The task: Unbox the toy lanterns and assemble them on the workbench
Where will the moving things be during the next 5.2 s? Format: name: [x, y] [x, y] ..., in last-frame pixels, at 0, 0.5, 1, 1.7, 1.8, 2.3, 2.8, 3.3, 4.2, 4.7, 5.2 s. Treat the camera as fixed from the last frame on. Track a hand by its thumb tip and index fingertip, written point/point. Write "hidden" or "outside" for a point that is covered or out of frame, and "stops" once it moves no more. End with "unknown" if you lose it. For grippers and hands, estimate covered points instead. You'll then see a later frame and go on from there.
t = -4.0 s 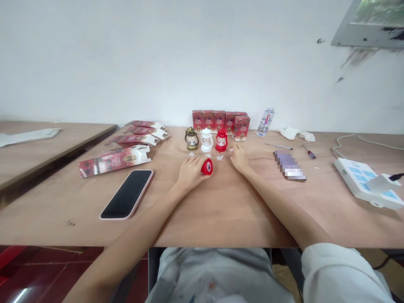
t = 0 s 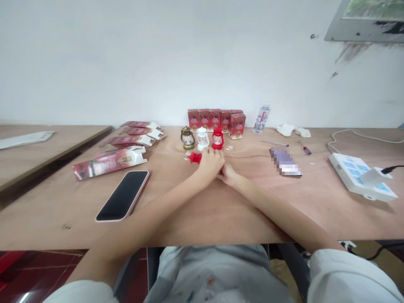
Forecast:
red toy lantern: [198, 158] [207, 163] [208, 166] [209, 168] [209, 169] [209, 169] [210, 169] [222, 166] [228, 138] stops
red printed lantern box: [237, 126] [237, 126] [237, 126] [237, 126] [237, 126] [237, 126] [237, 126] [237, 126] [236, 125] [242, 124] [270, 132]
left hand: [216, 157]/[218, 155] [216, 171]/[210, 154] [216, 176]/[210, 157] [216, 176]/[212, 159] [216, 176]/[212, 159] [216, 177]/[213, 159] [217, 177]/[213, 159] [223, 184]/[230, 177] [222, 186]/[225, 180] [222, 186]/[225, 180] [221, 179]/[222, 175]
right hand: [214, 160]/[219, 165] [225, 152]/[228, 152] [230, 152]/[230, 149] [228, 151]/[227, 149] [227, 150]/[226, 148] [230, 146]/[227, 147] [231, 148]/[224, 150] [218, 156]/[216, 153] [239, 119]/[236, 118] [242, 130]/[242, 114] [263, 133]/[281, 129]

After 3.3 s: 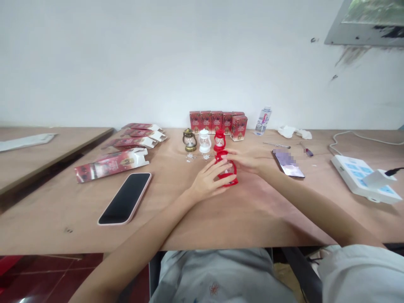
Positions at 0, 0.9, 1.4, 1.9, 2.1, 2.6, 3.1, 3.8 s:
red toy lantern: [226, 168] [231, 140] stops
red printed lantern box: [239, 128] [239, 127] [244, 126] [273, 134] [263, 140] [213, 171] stops
left hand: [226, 187]/[234, 179] [225, 188]/[228, 182] [225, 188]/[228, 182] [224, 181]/[225, 177] [222, 173]/[219, 164] [204, 167]/[200, 162] [202, 165]/[197, 162] [211, 177]/[201, 159]
right hand: [222, 158]/[219, 155] [241, 121]/[238, 120] [244, 132]/[244, 116] [265, 135]/[283, 131] [269, 143]/[281, 138] unknown

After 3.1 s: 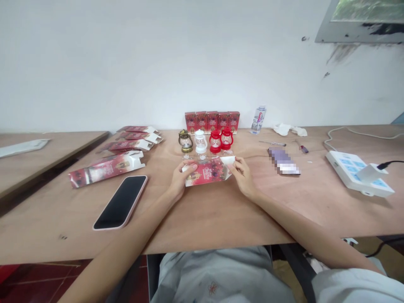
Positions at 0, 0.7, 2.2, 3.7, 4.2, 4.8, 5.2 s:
red printed lantern box: [207, 171] [209, 168] [197, 167] [200, 169] [193, 169] [94, 174] [93, 178]
left hand: [197, 166]/[193, 163] [207, 178]/[196, 160] [205, 178]/[203, 164] [208, 182]/[210, 166] [198, 172]/[200, 162] [117, 167]/[126, 158] [118, 175]/[126, 169]
right hand: [228, 166]/[229, 175] [226, 173]/[223, 172] [220, 177]/[218, 166] [227, 172]/[222, 174] [235, 166]/[224, 159] [233, 173]/[225, 168] [241, 159]/[246, 145]

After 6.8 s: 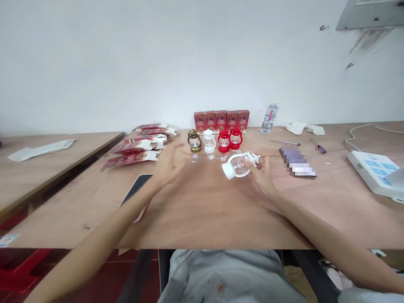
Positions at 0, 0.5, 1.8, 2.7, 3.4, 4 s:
white toy lantern: [240, 165] [225, 171] [223, 173] [208, 161] [199, 172] [214, 175]
left hand: [185, 160]/[183, 144] [224, 181]/[215, 173] [216, 170]/[212, 170] [197, 157]/[200, 159] [202, 161]/[203, 160] [215, 180]/[213, 170]
right hand: [246, 161]/[254, 156] [232, 175]/[237, 169] [236, 169]/[237, 173] [256, 153]/[254, 155] [246, 155]/[246, 148] [222, 173]/[221, 173]

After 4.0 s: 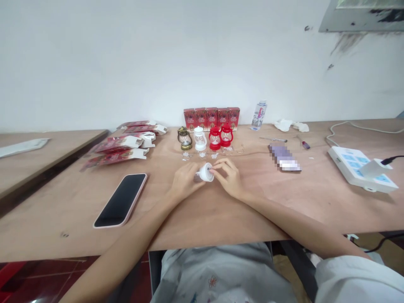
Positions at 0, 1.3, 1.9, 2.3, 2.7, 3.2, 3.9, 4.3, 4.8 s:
right hand: [212, 170]/[211, 171] [211, 173]/[207, 173] [211, 175]/[208, 177] [210, 176]/[209, 178] [210, 175]/[210, 176] [214, 170]/[214, 173] [239, 150]/[239, 151] [243, 146]/[240, 141] [237, 147]/[235, 147]

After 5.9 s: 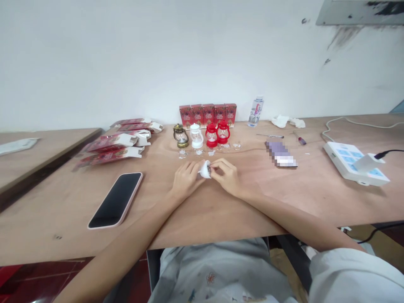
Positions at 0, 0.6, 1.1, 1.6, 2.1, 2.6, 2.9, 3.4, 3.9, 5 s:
white toy lantern: [204, 169] [203, 166] [202, 167] [203, 167] [212, 162] [215, 161] [205, 167] [209, 167] [196, 162] [203, 174]
left hand: [206, 174]/[203, 164] [203, 170]/[202, 160] [205, 172]/[219, 172] [206, 175]/[218, 176] [194, 168]/[187, 155] [204, 172]/[202, 159] [214, 179]/[205, 159] [217, 183]/[207, 159] [191, 154]/[200, 159] unknown
right hand: [212, 170]/[209, 171] [212, 164]/[210, 162] [208, 170]/[203, 166] [207, 172]/[201, 169] [215, 164]/[210, 164] [218, 164]/[212, 165] [210, 167]/[204, 168] [211, 166]/[205, 168] [212, 165]/[200, 172] [210, 167]/[205, 166]

